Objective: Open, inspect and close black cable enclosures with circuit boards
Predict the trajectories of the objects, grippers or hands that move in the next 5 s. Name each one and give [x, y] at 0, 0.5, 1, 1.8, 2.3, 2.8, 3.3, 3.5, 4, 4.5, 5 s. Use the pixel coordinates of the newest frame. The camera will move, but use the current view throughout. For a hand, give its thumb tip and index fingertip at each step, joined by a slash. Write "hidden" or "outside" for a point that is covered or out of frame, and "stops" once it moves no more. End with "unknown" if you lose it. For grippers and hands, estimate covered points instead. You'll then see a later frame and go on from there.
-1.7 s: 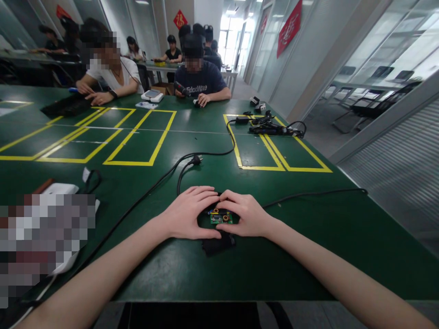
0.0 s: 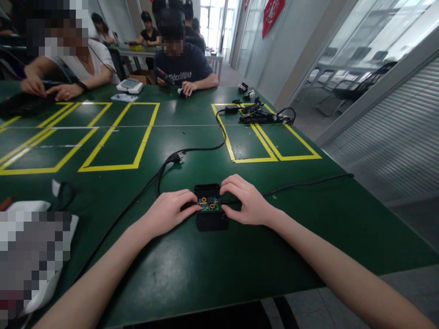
black cable enclosure with circuit board: [209, 206] [211, 213] [211, 218] [211, 212] stops
left hand: [200, 207]/[196, 208] [195, 215]/[191, 215] [197, 223]/[193, 221] [199, 216]/[196, 217] [196, 211]/[190, 219] [197, 209]/[192, 218] [200, 215]/[193, 213] [202, 215]/[197, 207] [202, 218]/[205, 205] stops
right hand: [222, 207]/[220, 200] [230, 208]/[231, 211] [231, 213]/[227, 214] [229, 208]/[224, 207] [231, 208]/[225, 209] [226, 217]/[228, 213] [223, 214]/[224, 211] [222, 209]/[220, 204] [224, 198]/[215, 197] [223, 198]/[213, 183] [220, 198]/[208, 192]

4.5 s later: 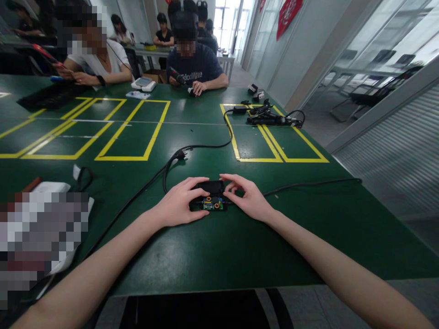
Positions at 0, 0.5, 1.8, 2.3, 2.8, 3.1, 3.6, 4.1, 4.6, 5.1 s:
black plastic enclosure lid: [211, 186] [211, 189] [213, 190] [214, 194] [215, 202] [216, 199] [216, 206] [217, 208] [217, 207] [212, 201]
left hand: [204, 212]/[209, 199] [204, 212]/[209, 200] [205, 211]/[205, 201] [205, 211]/[202, 202] [205, 212]/[203, 203] [209, 209]/[211, 197] [211, 214]/[209, 207] [216, 217]/[208, 213] [215, 213]/[211, 207] [216, 210]/[214, 196]
right hand: [225, 193]/[217, 178] [222, 193]/[211, 187] [225, 188]/[216, 190] [225, 193]/[217, 193] [224, 208]/[215, 202] [222, 210]/[213, 198] [217, 213]/[211, 203] [216, 218]/[213, 207] [216, 218]/[215, 205] [220, 210]/[212, 198]

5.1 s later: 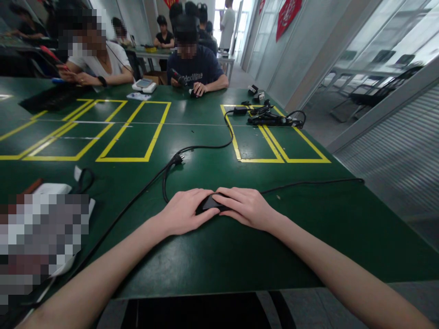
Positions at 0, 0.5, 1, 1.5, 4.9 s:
left hand: [217, 211]/[215, 197] [213, 213]/[215, 197] [210, 213]/[212, 201] [208, 210]/[210, 204] [215, 210]/[217, 212]
right hand: [221, 212]/[213, 199] [221, 207]/[217, 200] [221, 205]/[216, 198] [217, 217]/[212, 201] [293, 162]/[298, 156]

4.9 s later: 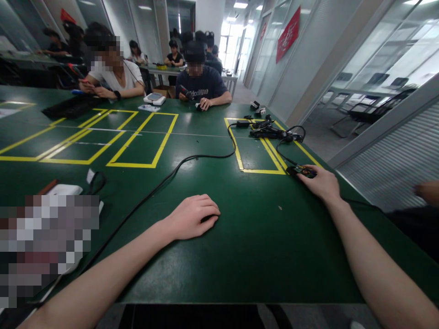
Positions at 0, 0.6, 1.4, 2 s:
black cable enclosure with circuit board: [302, 171] [234, 223] [233, 221] [218, 210]
left hand: [218, 217]/[220, 220] [218, 223]/[225, 206] [217, 227]/[215, 201] [218, 221]/[214, 200]
right hand: [295, 174]/[300, 169] [233, 215]/[224, 203] [248, 227]/[252, 224] [229, 210]/[226, 210]

